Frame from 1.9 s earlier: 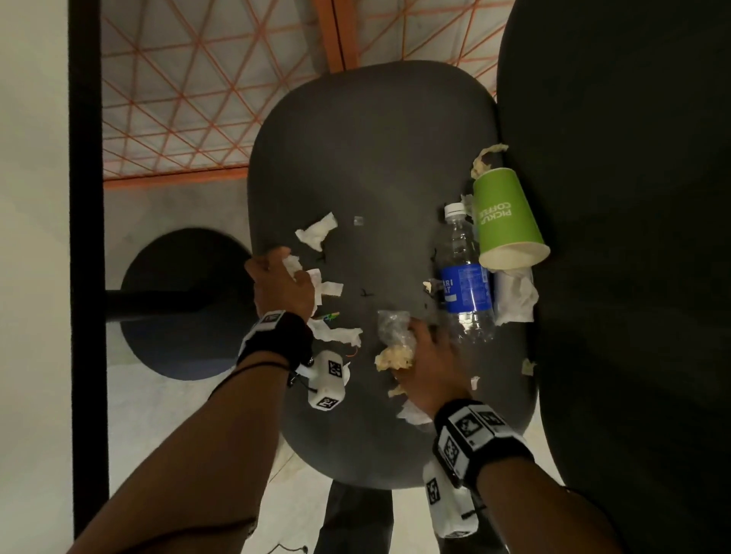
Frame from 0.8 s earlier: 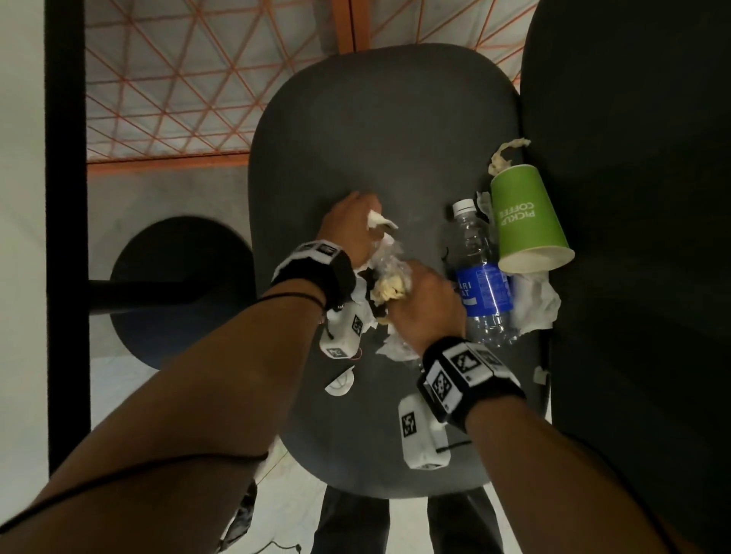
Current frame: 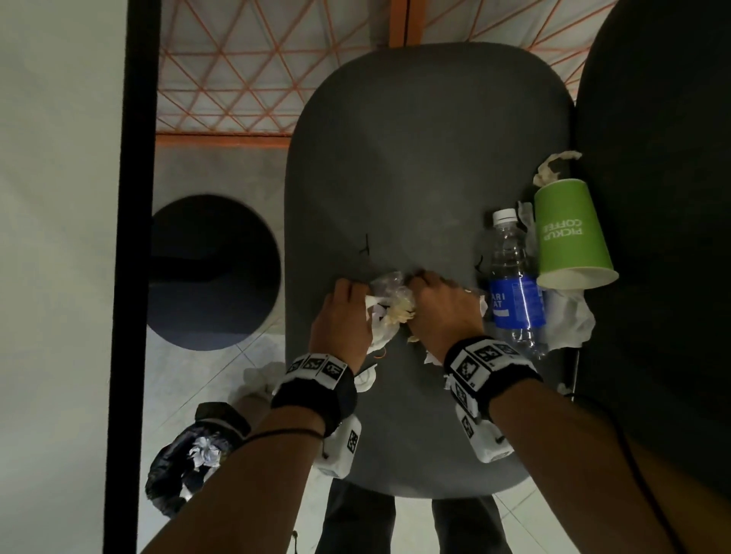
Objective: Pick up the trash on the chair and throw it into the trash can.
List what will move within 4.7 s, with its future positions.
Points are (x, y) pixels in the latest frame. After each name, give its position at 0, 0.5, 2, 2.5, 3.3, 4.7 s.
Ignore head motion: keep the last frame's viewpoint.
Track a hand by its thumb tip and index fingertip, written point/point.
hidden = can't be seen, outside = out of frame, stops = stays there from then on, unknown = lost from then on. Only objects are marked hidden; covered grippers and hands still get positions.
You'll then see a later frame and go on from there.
bunch of torn white tissues: (378, 320) (386, 283) (383, 403) (396, 370) (379, 334) outside
wad of clear plastic and beige paper: (399, 304) (455, 346) (422, 396) (432, 391) (522, 396) (423, 523)
crumpled white tissue piece: (352, 248) (378, 252) (377, 376) (392, 337) (377, 298) outside
left hand: (369, 309)/(364, 291) (376, 264)/(375, 250) (376, 397)/(365, 383) (384, 363)/(378, 341) (377, 334)/(359, 306) outside
right hand: (413, 307)/(412, 285) (449, 359)/(454, 347) (420, 411)/(433, 377) (439, 396)/(441, 390) (518, 407)/(556, 393) (420, 538)/(429, 551)

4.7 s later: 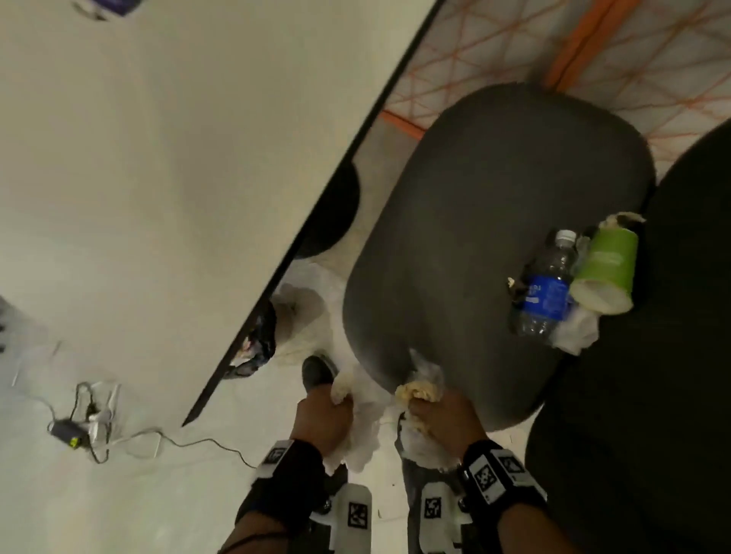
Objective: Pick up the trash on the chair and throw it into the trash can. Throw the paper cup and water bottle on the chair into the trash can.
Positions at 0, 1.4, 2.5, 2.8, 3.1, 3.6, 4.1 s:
bunch of torn white tissues: (354, 411) (227, 333) (236, 331) stops
wad of clear plastic and beige paper: (419, 392) (241, 317) (247, 328) stops
left hand: (348, 396)/(347, 402) (247, 335)/(231, 320) (243, 359)/(241, 343) (190, 410)/(200, 391) unknown
right hand: (412, 401)/(417, 406) (248, 329)/(251, 309) (236, 345)/(240, 336) (224, 399)/(224, 383) unknown

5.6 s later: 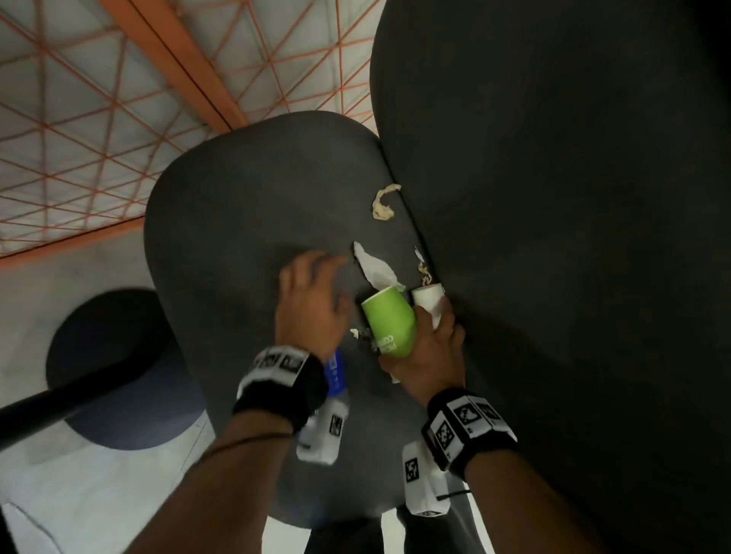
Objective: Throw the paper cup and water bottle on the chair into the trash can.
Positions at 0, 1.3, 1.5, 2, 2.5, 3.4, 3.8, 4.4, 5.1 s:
green paper cup: (391, 321) (399, 406) (399, 405) (399, 405) (400, 405) (406, 418) (405, 417) (410, 442) (412, 444)
white paper napkin: (429, 300) (433, 369) (433, 368) (432, 367) (433, 368) (440, 382) (440, 382) (445, 406) (446, 405)
white tissue strip: (376, 268) (386, 312) (388, 319) (368, 306) (400, 340) (374, 341) (379, 343) (407, 358) (442, 285)
twisted beige paper scrap: (384, 203) (362, 274) (371, 291) (353, 266) hidden hidden hidden hidden hidden
left hand: (340, 296)/(342, 259) (364, 307)/(365, 296) (368, 319)/(371, 308) (347, 295)/(349, 283) (387, 343)/(397, 328) (359, 346)/(357, 333) (368, 348)/(363, 338) (396, 357)/(388, 347) (432, 272)/(423, 258)
right hand: (380, 362)/(416, 310) (396, 437)/(413, 382) (396, 436)/(411, 383) (397, 436)/(412, 384) (397, 435)/(412, 386) (404, 449)/(419, 397) (404, 449)/(419, 397) (407, 474)/(424, 419) (410, 473)/(427, 417)

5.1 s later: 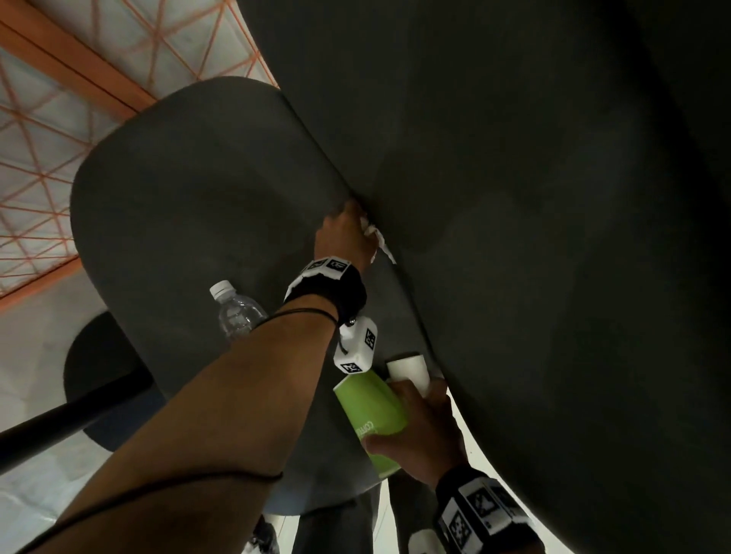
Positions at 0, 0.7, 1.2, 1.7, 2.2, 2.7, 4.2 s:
green paper cup: (372, 417) (382, 448) (387, 530) outside outside (239, 515) outside
white paper napkin: (409, 371) (416, 402) (374, 501) outside outside (213, 527) hidden
white tissue strip: (380, 242) (312, 368) outside outside outside outside hidden
left hand: (370, 230)/(362, 217) (307, 374)/(302, 369) outside outside outside outside/(233, 550) outside/(276, 546)
right hand: (365, 448)/(387, 387) (372, 500)/(391, 418) outside/(373, 511) outside outside (237, 548)/(229, 522) (322, 495)/(325, 457)

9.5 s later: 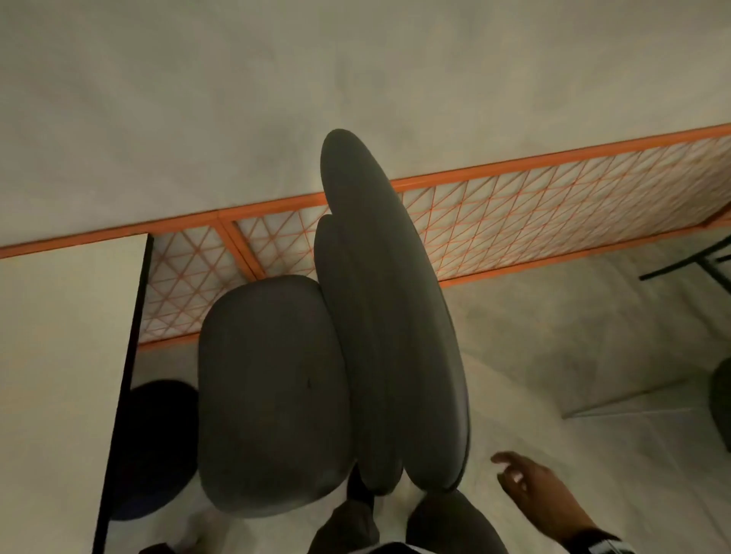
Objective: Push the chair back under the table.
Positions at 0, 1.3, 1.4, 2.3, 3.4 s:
dark gray chair: (331, 371) (324, 329) (316, 330) (211, 341) (239, 317)

